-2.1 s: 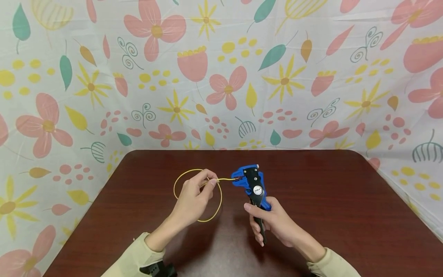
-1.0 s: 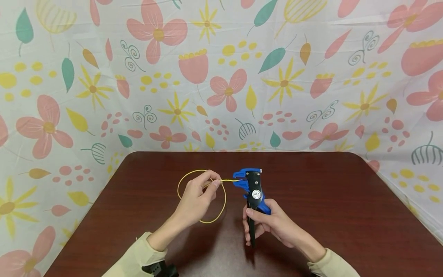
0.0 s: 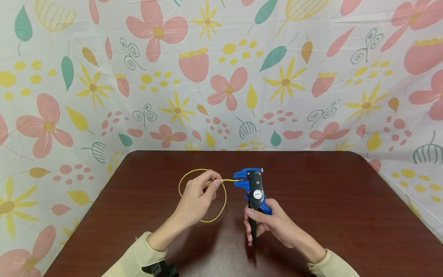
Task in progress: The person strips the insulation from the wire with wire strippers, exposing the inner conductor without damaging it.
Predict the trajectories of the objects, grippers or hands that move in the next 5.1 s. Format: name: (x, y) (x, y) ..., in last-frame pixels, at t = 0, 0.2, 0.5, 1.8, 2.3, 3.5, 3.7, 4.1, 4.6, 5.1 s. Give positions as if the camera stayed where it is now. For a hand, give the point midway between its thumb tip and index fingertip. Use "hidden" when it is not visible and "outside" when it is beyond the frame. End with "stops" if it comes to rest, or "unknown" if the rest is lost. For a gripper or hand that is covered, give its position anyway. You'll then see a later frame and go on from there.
looped yellow wire: (204, 192) (205, 192) (205, 193) (205, 194) (204, 192) (204, 192) (204, 193) (194, 192) stops
blue and black wire stripper: (256, 198) (257, 198) (257, 197) (258, 194) (259, 195) (260, 194) (260, 194) (273, 188) (272, 191) (270, 190)
left hand: (229, 183) (230, 183) (230, 183) (230, 184) (227, 183) (229, 184) (229, 184) (220, 183) stops
right hand: (254, 215) (254, 215) (255, 216) (258, 214) (257, 211) (259, 211) (259, 211) (270, 205) (274, 209) (268, 203)

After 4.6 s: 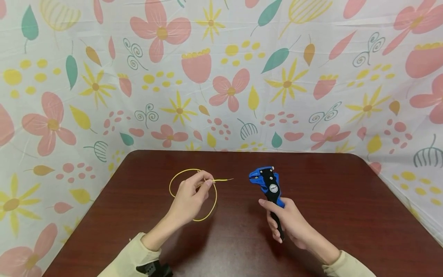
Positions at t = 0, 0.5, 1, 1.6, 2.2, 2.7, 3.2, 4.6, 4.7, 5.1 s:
looped yellow wire: (195, 192) (195, 192) (195, 191) (196, 191) (200, 192) (203, 192) (205, 193) (211, 195) stops
blue and black wire stripper: (273, 192) (271, 191) (269, 193) (267, 197) (265, 199) (261, 199) (258, 200) stops
left hand: (220, 183) (221, 183) (221, 183) (224, 182) (227, 183) (230, 183) (232, 184) stops
right hand: (275, 210) (268, 204) (267, 207) (263, 205) (261, 210) (258, 212) (256, 213) stops

